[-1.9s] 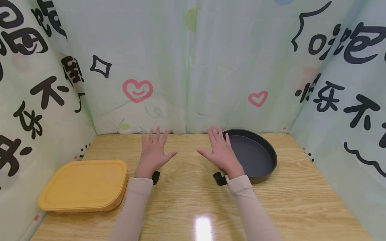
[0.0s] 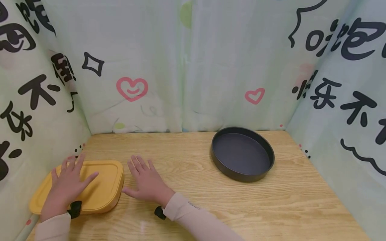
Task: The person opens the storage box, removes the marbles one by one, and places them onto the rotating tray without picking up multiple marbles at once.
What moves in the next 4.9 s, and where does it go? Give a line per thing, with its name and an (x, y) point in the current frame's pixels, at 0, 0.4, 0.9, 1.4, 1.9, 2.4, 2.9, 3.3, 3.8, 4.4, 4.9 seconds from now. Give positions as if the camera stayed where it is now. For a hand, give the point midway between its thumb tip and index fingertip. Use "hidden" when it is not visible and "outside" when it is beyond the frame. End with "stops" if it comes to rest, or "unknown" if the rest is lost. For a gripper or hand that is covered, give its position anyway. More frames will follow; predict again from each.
yellow storage box base: (80, 195) (80, 195) (80, 195) (80, 195) (83, 192) (102, 184) (115, 180) (125, 177) (138, 175) (151, 173) (161, 172)
yellow storage box lid: (78, 186) (78, 186) (78, 186) (78, 186) (82, 184) (100, 176) (114, 171) (125, 168) (138, 166) (151, 164) (160, 164)
left hand: (99, 160) (87, 164) (80, 171) (82, 176) (84, 174) (99, 168) (115, 164) (125, 163) (137, 161) (149, 159) (153, 163)
right hand: (132, 173) (121, 180) (111, 184) (113, 182) (121, 174) (135, 166) (149, 162) (159, 160) (171, 159) (182, 157) (190, 153)

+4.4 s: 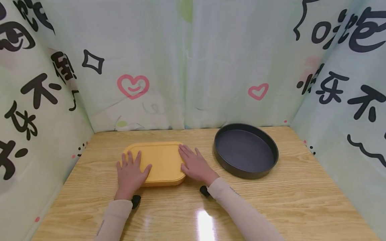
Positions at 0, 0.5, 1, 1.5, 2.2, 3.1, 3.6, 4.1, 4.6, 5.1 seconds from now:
yellow storage box base: (154, 171) (163, 170) (166, 170) (166, 168) (174, 168) (177, 166) (178, 165) stops
yellow storage box lid: (153, 162) (163, 162) (165, 163) (166, 161) (174, 163) (177, 161) stops
left hand: (152, 157) (155, 161) (156, 158) (155, 156) (159, 167) (170, 163) (173, 163) (185, 175) (189, 186) (190, 187)
right hand: (185, 155) (193, 151) (172, 168) (176, 169) (192, 157) (196, 147) (200, 155) (203, 156) unknown

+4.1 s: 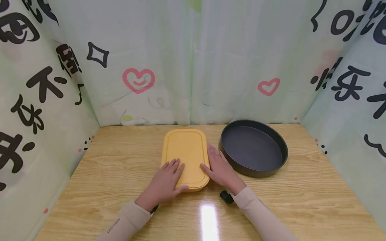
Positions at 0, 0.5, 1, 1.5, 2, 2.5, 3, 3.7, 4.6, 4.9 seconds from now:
yellow storage box lid: (185, 157) (185, 157) (184, 157) (185, 154) (182, 148) (172, 132) (141, 126) (120, 145) (122, 154) (122, 155)
left hand: (190, 173) (194, 183) (195, 185) (194, 175) (189, 161) (164, 136) (121, 135) (106, 158) (106, 167) (108, 167)

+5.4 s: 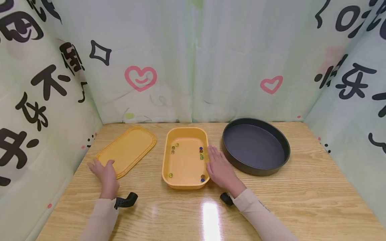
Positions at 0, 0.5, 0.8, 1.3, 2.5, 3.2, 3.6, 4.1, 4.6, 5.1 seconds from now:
left hand: (111, 157) (165, 143) (173, 147) stops

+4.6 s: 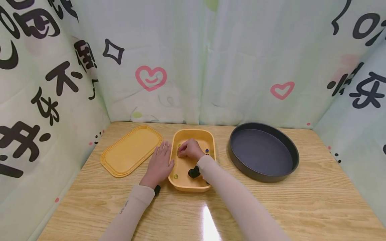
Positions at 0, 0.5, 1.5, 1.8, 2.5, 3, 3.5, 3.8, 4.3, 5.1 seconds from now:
clear glass marble: (179, 154) (178, 155) (178, 148) (181, 144) (200, 132) (227, 127) (250, 127) (258, 130) (263, 137) (264, 143)
right hand: (183, 153) (183, 156) (183, 146) (186, 142) (205, 132) (231, 128) (254, 126) (261, 129) (266, 136) (267, 141)

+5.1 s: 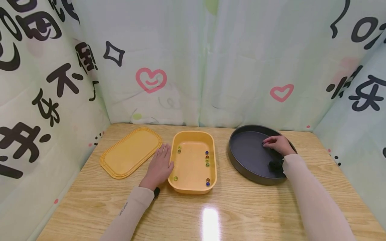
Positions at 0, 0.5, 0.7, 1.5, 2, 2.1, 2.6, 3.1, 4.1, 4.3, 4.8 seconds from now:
right hand: (267, 143) (267, 144) (268, 144) (265, 130) (239, 122) (233, 122) (202, 127) (189, 133) (184, 147) (184, 149) (183, 152)

